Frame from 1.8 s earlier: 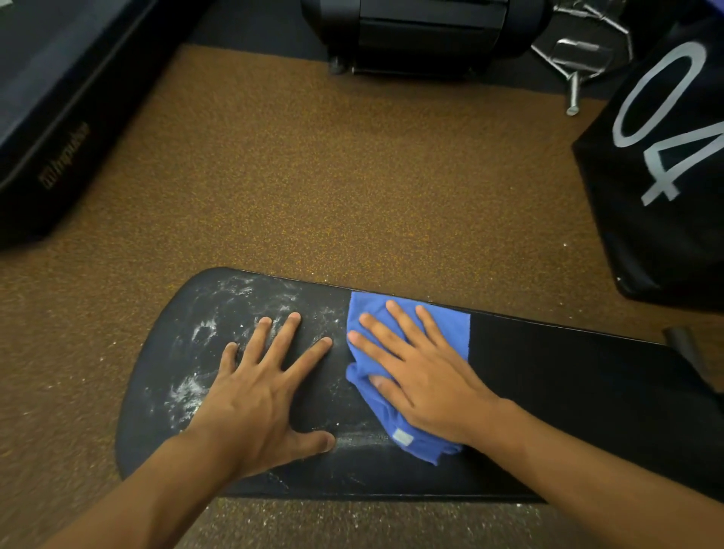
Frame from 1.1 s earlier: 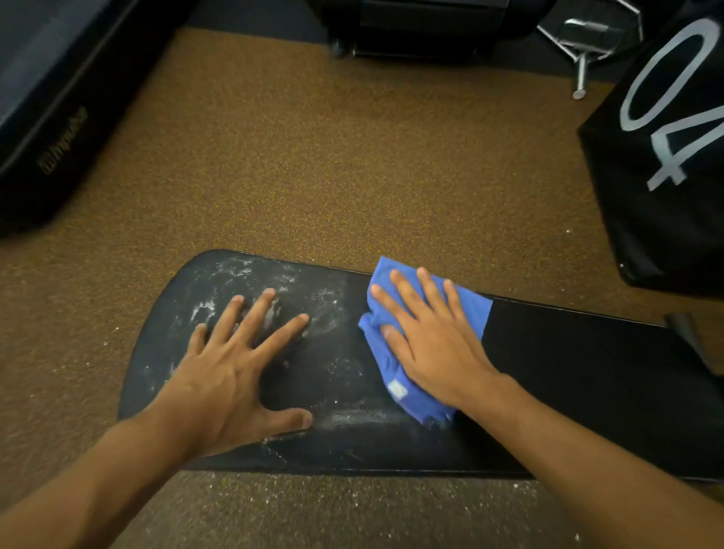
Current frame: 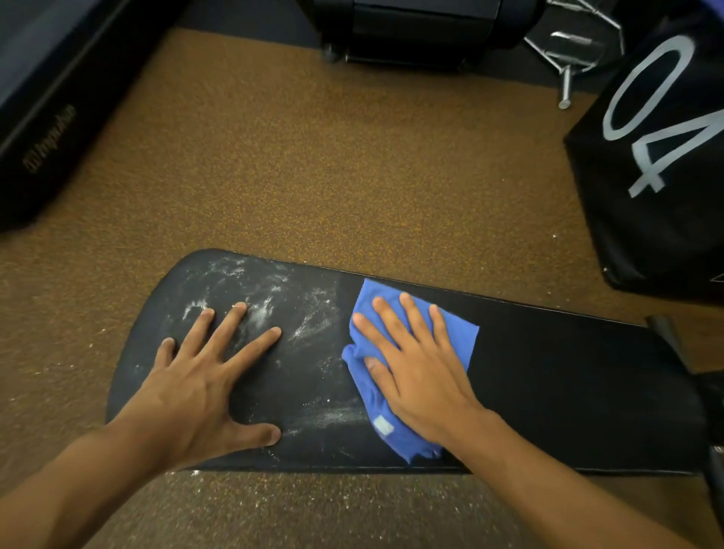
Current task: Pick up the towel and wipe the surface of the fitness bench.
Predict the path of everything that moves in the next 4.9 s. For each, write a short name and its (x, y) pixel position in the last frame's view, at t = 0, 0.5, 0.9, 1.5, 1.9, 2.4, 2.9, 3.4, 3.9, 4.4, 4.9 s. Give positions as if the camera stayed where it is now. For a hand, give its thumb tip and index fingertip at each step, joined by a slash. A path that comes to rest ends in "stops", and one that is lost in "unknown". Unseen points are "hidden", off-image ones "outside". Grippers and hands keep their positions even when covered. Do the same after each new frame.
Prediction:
blue towel: (409, 362) (417, 352) (411, 397) (412, 400) (394, 403) (382, 404) (368, 391) (362, 381) (361, 372) stops
left hand: (285, 437)/(277, 324) (283, 438)/(276, 325) (283, 437)/(277, 326) (283, 437)/(277, 325) (283, 440)/(278, 325) (281, 439)/(274, 324) (281, 439)/(276, 323) (279, 440)/(273, 324) (279, 438)/(273, 323) (202, 425)/(201, 318) (205, 421)/(203, 315)
right hand: (373, 358)/(363, 318) (383, 349)/(373, 311) (377, 405)/(360, 356) (380, 403)/(364, 356) (353, 410)/(342, 361) (341, 408)/(332, 358) (326, 393)/(322, 344) (318, 384)/(316, 337) (318, 373)/(318, 327) (322, 368)/(320, 325) (317, 372)/(313, 330)

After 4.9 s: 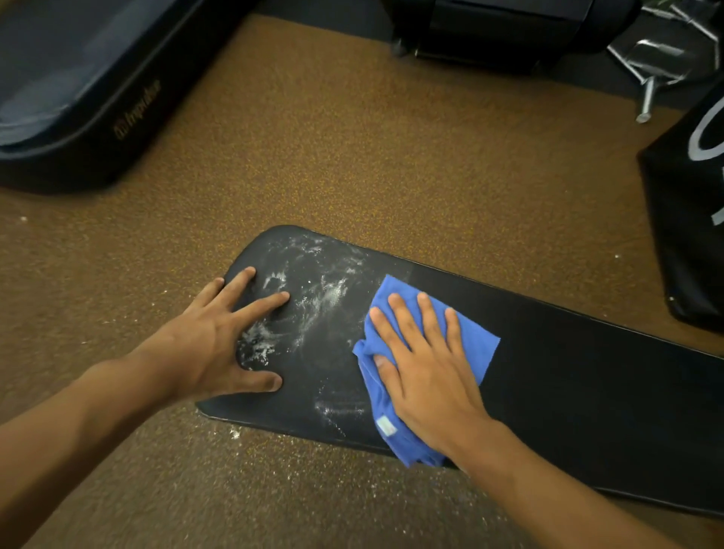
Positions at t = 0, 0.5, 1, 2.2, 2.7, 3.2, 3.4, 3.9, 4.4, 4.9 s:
blue towel: (424, 362) (416, 375) (396, 361) (375, 357) (393, 342) (390, 352) (367, 352) (394, 324) (401, 298) (401, 304)
left hand: (284, 386)/(286, 286) (285, 389)/(286, 288) (284, 387)/(287, 289) (262, 395)/(268, 295) (264, 394)/(269, 293) (265, 394)/(270, 292) (263, 395)/(270, 294) (264, 393)/(268, 293) stops
right hand: (385, 356)/(382, 316) (376, 374)/(368, 330) (357, 361)/(348, 319) (326, 357)/(332, 309) (357, 331)/(361, 294) (355, 343)/(357, 303) (328, 347)/(332, 303) (358, 312)/(367, 275) (370, 273)/(381, 241) (371, 281)/(377, 251)

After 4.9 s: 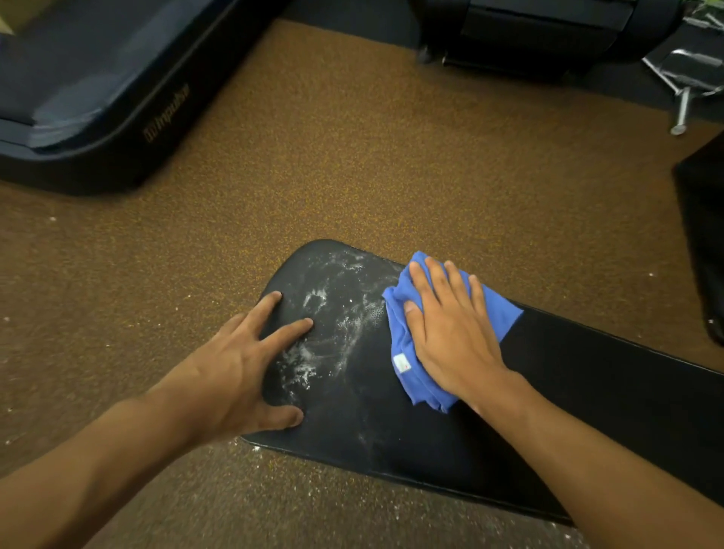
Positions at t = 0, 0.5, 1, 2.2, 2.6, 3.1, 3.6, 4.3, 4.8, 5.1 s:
blue towel: (445, 327) (449, 341) (439, 329) (424, 321) (428, 333) (410, 312) (397, 308) (400, 309) (388, 303) (381, 296)
right hand: (414, 303)/(418, 269) (416, 322)/(417, 286) (404, 313)/(405, 278) (391, 305)/(389, 270) (393, 327)/(386, 288) (375, 306)/(372, 270) (363, 302)/(361, 267) (368, 307)/(360, 272) (355, 304)/(349, 270) (348, 274)/(346, 240)

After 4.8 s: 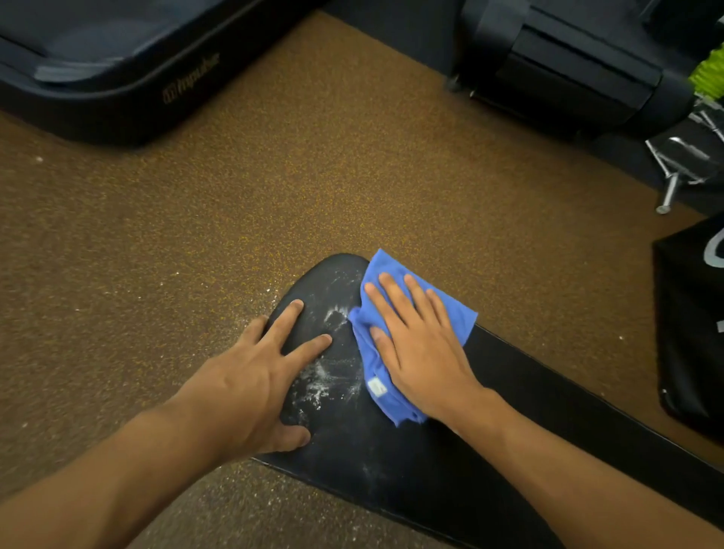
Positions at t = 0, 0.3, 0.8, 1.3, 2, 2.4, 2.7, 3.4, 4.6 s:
blue towel: (409, 333) (402, 324) (405, 329) (398, 322) (362, 300) (363, 314) (362, 344) (356, 347) (315, 335)
left hand: (316, 436)/(335, 327) (318, 436)/(335, 327) (318, 436)/(334, 327) (316, 443)/(330, 322) (300, 460)/(307, 334) (302, 457)/(307, 331) (301, 459)/(301, 330) (286, 456)/(280, 327) (259, 365)/(256, 300)
right hand: (378, 329)/(373, 291) (375, 296)/(376, 260) (375, 311)/(370, 275) (371, 302)/(368, 266) (333, 276)/(333, 247) (333, 302)/(327, 265) (326, 345)/(317, 302) (322, 348)/(306, 306) (267, 332)/(270, 307)

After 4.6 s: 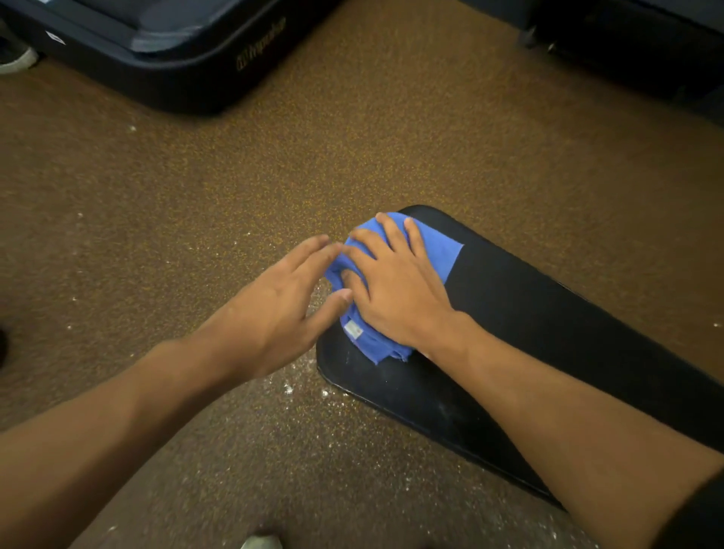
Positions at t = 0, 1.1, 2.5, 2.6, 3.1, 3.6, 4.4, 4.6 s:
blue towel: (390, 282) (423, 330) (406, 359) (417, 377) (377, 358) (382, 369) (408, 373) (432, 406)
left hand: (351, 294)/(342, 240) (336, 312)/(341, 293) (390, 230)/(385, 247) (391, 229)/(386, 245) (391, 229)/(381, 243) (393, 227)/(378, 239) (399, 214)/(396, 226) (405, 272)/(407, 231)
right hand: (348, 273)/(347, 254) (389, 330)/(374, 287) (371, 361)/(361, 310) (381, 385)/(368, 331) (345, 364)/(329, 315) (356, 385)/(334, 336) (372, 381)/(359, 327) (409, 441)/(385, 381)

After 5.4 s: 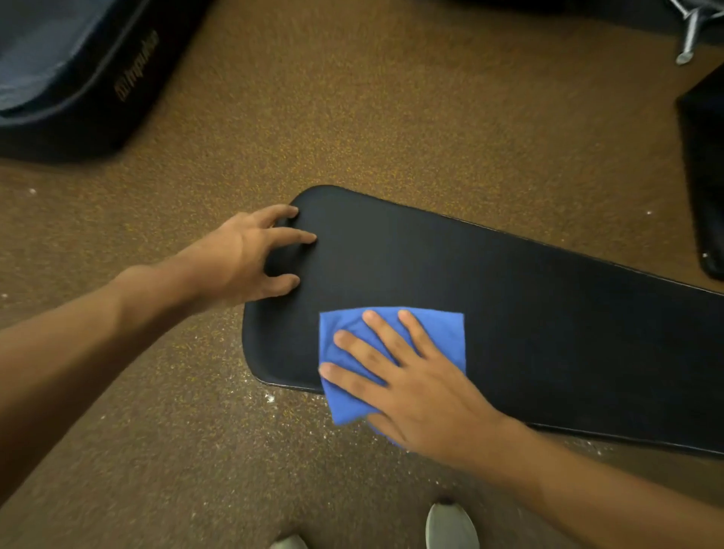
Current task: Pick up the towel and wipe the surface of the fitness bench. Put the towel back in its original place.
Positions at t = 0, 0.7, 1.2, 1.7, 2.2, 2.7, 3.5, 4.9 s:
blue towel: (391, 369) (341, 355) (384, 360) (386, 364) (348, 364) (318, 356) (305, 358) hidden
right hand: (369, 408)/(336, 358) (325, 391)/(292, 342) (361, 397)/(333, 346) (367, 400)/(336, 348) (335, 393)/(292, 351) (303, 392)/(264, 344) (293, 395)/(263, 344) unknown

